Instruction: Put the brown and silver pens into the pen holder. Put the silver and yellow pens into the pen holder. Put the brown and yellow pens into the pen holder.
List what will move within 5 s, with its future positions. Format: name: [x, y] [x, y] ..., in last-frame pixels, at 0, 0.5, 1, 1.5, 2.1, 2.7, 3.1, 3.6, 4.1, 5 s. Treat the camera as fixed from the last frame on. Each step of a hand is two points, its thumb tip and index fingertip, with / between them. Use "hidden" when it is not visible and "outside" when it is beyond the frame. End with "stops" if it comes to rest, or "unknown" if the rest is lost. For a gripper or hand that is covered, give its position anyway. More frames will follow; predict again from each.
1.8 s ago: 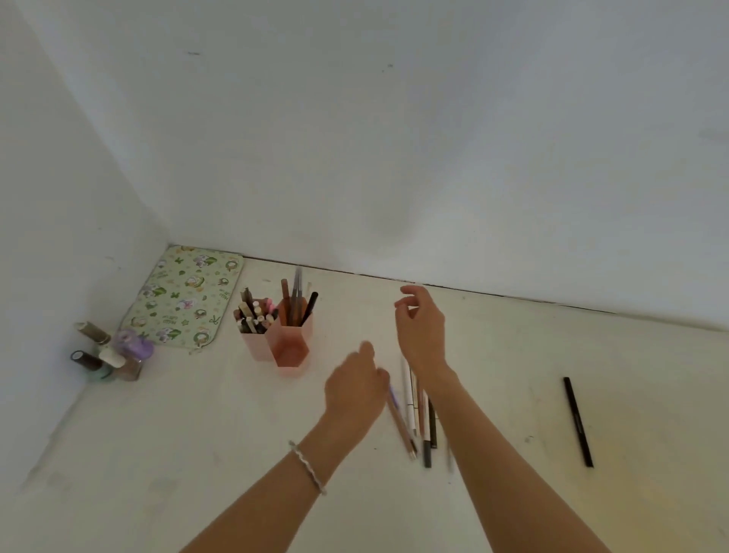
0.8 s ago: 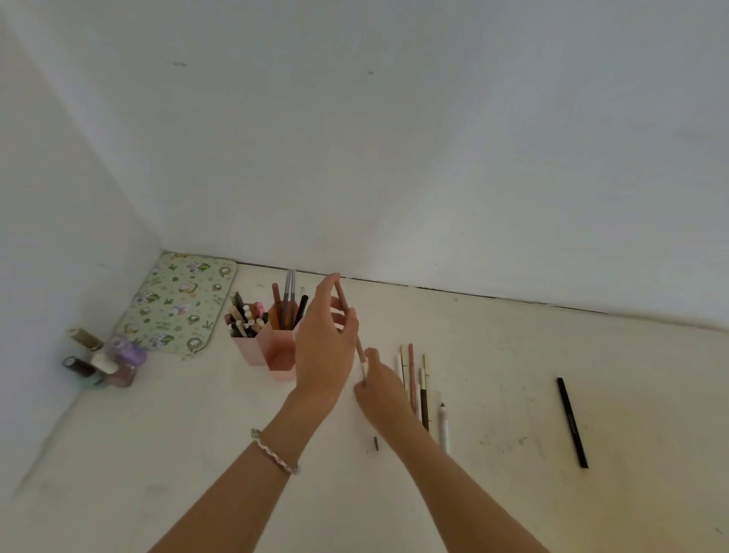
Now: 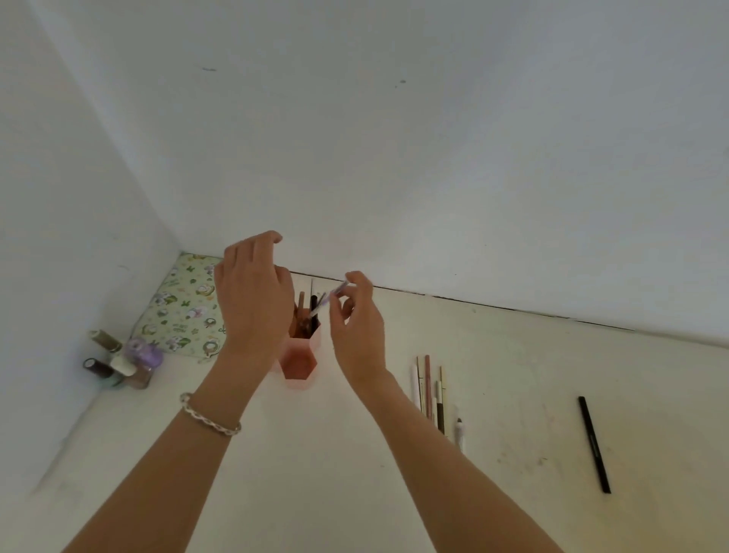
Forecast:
slim silver pen: [327, 299] [323, 316] [323, 316] hidden hidden hidden hidden hidden hidden hidden
silvery white pen: [416, 390] [416, 390] [441, 392] [353, 274] hidden hidden hidden hidden hidden hidden
pale yellow pen: [420, 388] [420, 388] [420, 388] [420, 379] [331, 298] [323, 317] [323, 317] [323, 317] [323, 317] hidden
reddish brown pen: [428, 390] [428, 390] [428, 390] [428, 390] [428, 390] [428, 390] [456, 408] [452, 339] [289, 264] hidden
golden yellow pen: [444, 393] [444, 393] [444, 393] [444, 393] [444, 393] [444, 393] [444, 393] [448, 418] [407, 308] [323, 320]
left hand: [268, 270]/[274, 241] [416, 374]/[410, 367] [412, 371]/[400, 356] [337, 280]/[326, 243] [273, 284]/[278, 258] [425, 363]/[421, 360] [423, 374]/[415, 366] [407, 310]/[398, 271] [287, 271]/[282, 233] [299, 296]/[299, 276]
right hand: [336, 298]/[342, 279] [451, 326]/[447, 302] [450, 349]/[442, 338] [417, 351]/[420, 322] [342, 290]/[352, 274] [462, 317]/[459, 301] [479, 345]/[475, 331] [439, 366]/[448, 377] [441, 264]/[442, 259] [347, 308]/[342, 299]

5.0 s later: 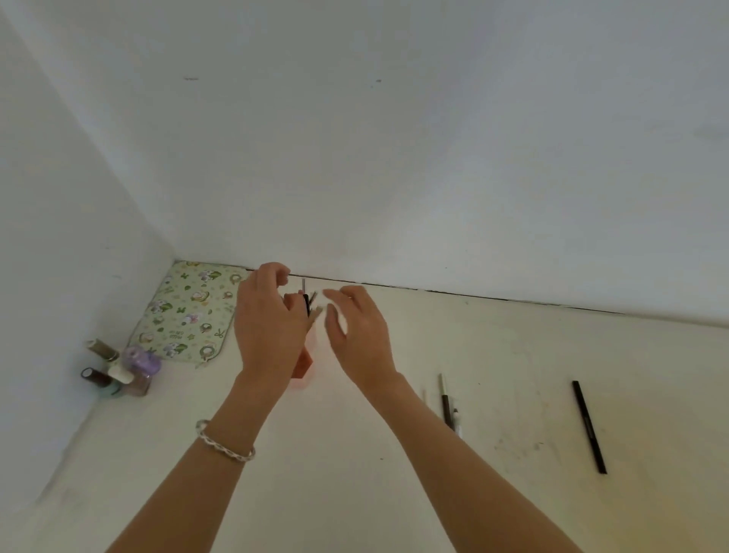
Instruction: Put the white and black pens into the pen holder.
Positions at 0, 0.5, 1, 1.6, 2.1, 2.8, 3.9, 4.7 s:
white pen with gray cap: [425, 398] [397, 356] [368, 313] hidden hidden hidden hidden hidden
dark brown-black pen with pale cap: [445, 406] [445, 406] [451, 436] [345, 305] [289, 314] hidden hidden hidden
thick white pen: [457, 422] [457, 422] [457, 422] [457, 422] [457, 422] hidden [437, 345] hidden
long black pen: [589, 428] [589, 428] [589, 428] [589, 428] [589, 428] [589, 428] [480, 374] [345, 282]
left hand: [287, 295]/[286, 276] [424, 404]/[416, 384] [358, 289]/[349, 256] [283, 282]/[279, 274] [249, 288]/[251, 263] [487, 431]/[466, 405] [420, 347]/[418, 311] [293, 286]/[283, 298]
right hand: [336, 305]/[330, 296] [454, 326]/[442, 318] [441, 379]/[442, 369] [378, 282]/[380, 271] [308, 327]/[301, 315] [529, 390]/[522, 362] [482, 365]/[486, 336] [348, 284]/[371, 246]

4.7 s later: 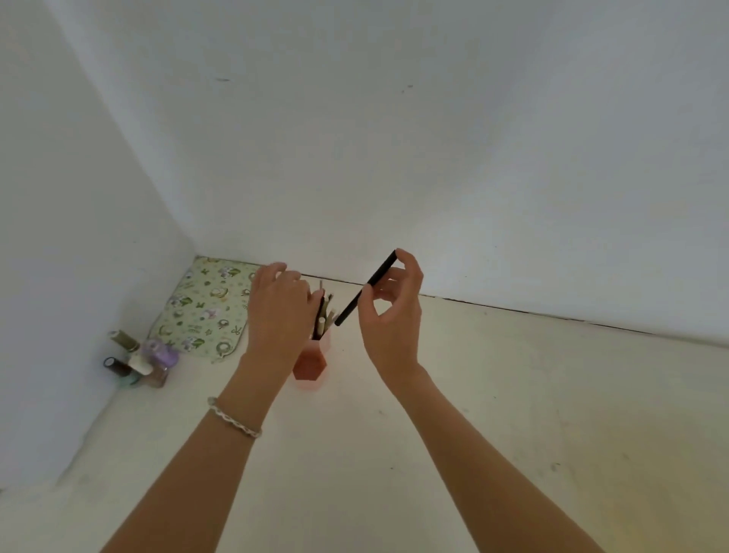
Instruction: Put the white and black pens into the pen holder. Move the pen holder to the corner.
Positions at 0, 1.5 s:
pink hexagonal pen holder: [306, 358] [279, 292]
left hand: [313, 288]/[302, 299] [276, 272]/[261, 232]
right hand: [369, 289]/[394, 252] [283, 290]/[303, 239]

